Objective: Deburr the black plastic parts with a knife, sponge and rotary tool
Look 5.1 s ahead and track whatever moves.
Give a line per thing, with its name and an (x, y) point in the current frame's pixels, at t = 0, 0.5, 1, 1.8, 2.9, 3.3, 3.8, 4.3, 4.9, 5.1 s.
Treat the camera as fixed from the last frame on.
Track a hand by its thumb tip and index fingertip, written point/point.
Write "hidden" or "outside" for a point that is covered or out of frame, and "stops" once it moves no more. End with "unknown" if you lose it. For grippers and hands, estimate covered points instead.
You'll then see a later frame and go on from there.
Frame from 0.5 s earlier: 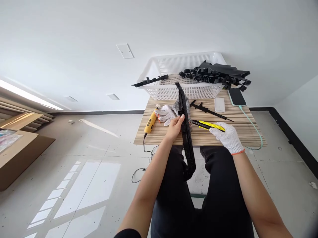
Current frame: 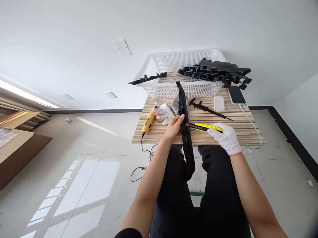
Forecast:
long curved black plastic part: (186, 132) (186, 133) (186, 134) (186, 137) (186, 136) (186, 137) (186, 140) (185, 141) (182, 142) (184, 144)
yellow and black utility knife: (206, 128) (204, 127) (205, 125) (200, 132) (206, 131) (206, 127) (205, 129) (205, 130) (206, 128) (206, 128)
right hand: (207, 130)/(208, 129) (205, 132)/(206, 129) (204, 131)/(205, 128) (201, 134)/(202, 128) (206, 134)/(206, 127) (206, 134)/(205, 127) (205, 133)/(205, 126) (206, 135)/(206, 127) (207, 133)/(206, 126) (207, 132)/(207, 126)

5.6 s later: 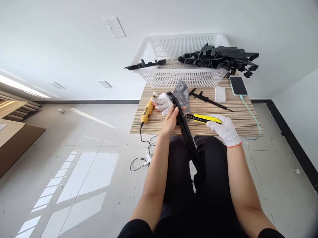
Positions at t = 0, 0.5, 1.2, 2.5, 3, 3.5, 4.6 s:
right hand: (205, 123)/(205, 117) (206, 119)/(206, 115) (201, 126)/(201, 120) (202, 126)/(202, 123) (201, 127)/(203, 124) (201, 126)/(202, 124) (205, 124)/(205, 121)

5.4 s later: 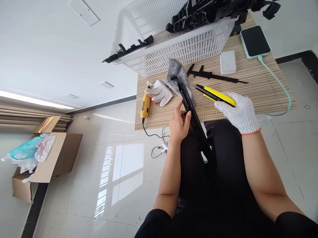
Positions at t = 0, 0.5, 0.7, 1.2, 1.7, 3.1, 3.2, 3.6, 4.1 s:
yellow and black utility knife: (216, 96) (216, 97) (213, 103) (215, 100) (215, 98) (217, 96) (217, 98) (211, 99) (213, 94)
left hand: (189, 112)/(182, 101) (190, 112)/(183, 101) (189, 112)/(182, 101) (190, 112)/(182, 101) (190, 112)/(192, 104) (192, 110)/(182, 89) (191, 109)/(181, 90) stops
right hand: (215, 104)/(216, 98) (215, 105)/(215, 102) (212, 110)/(212, 106) (214, 105)/(214, 101) (215, 104)/(216, 99) (217, 103)/(218, 100) (217, 104)/(218, 101) (211, 103)/(212, 102) (210, 100)/(212, 98)

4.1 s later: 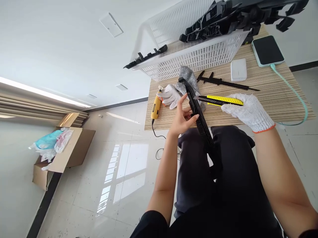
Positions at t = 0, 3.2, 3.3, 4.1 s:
long curved black plastic part: (203, 126) (208, 137) (207, 137) (205, 131)
left hand: (199, 116)/(188, 94) (198, 118)/(196, 108) (199, 111)/(196, 105) (198, 108)/(199, 99)

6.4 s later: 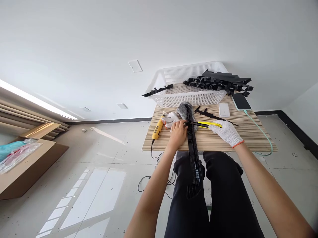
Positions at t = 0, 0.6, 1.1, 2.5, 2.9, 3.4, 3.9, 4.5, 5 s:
yellow and black utility knife: (208, 124) (207, 126) (209, 127) (208, 133) (207, 133) (207, 133) (207, 132) (209, 138) (211, 145)
left hand: (186, 127)/(186, 122) (191, 147)/(194, 140) (193, 140)/(193, 131) (188, 139)/(188, 129) (198, 165)/(195, 150) (194, 169)/(194, 162) (196, 171)/(193, 159) (190, 163)/(187, 164) (189, 157)/(192, 158)
right hand: (209, 126)/(209, 125) (209, 126)/(209, 126) (210, 128)/(210, 128) (209, 135)/(208, 133) (209, 135)/(209, 133) (209, 135)/(210, 134) (209, 135)/(210, 134) (211, 141)/(210, 139) (213, 150)/(210, 146)

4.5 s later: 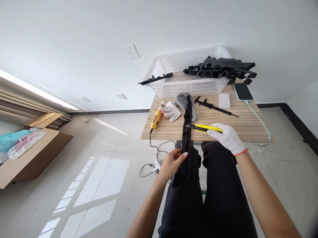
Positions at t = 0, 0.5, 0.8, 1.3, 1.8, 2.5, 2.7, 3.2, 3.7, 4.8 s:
long curved black plastic part: (187, 136) (187, 134) (185, 131) (184, 135) (184, 132) (188, 131) (188, 131) (187, 131) (189, 135) (177, 136)
yellow and black utility knife: (207, 128) (208, 135) (207, 139) (207, 139) (210, 152) (215, 158) (211, 173) (207, 180) (233, 136) (222, 122)
left hand: (186, 152)/(184, 153) (186, 146)/(189, 147) (183, 146)/(187, 147) (173, 170)/(181, 153) (182, 178)/(180, 156) (186, 171)/(191, 161) (176, 159)/(185, 154) (186, 185)/(185, 169) (180, 170)/(186, 155) (186, 163)/(178, 140)
right hand: (208, 131)/(208, 130) (209, 140)/(208, 136) (209, 142)/(207, 138) (209, 141)/(208, 137) (212, 156)/(211, 150) (218, 159)/(216, 153) (213, 175)/(211, 167) (209, 183)/(209, 170) (233, 143)/(237, 133) (201, 133)/(196, 128)

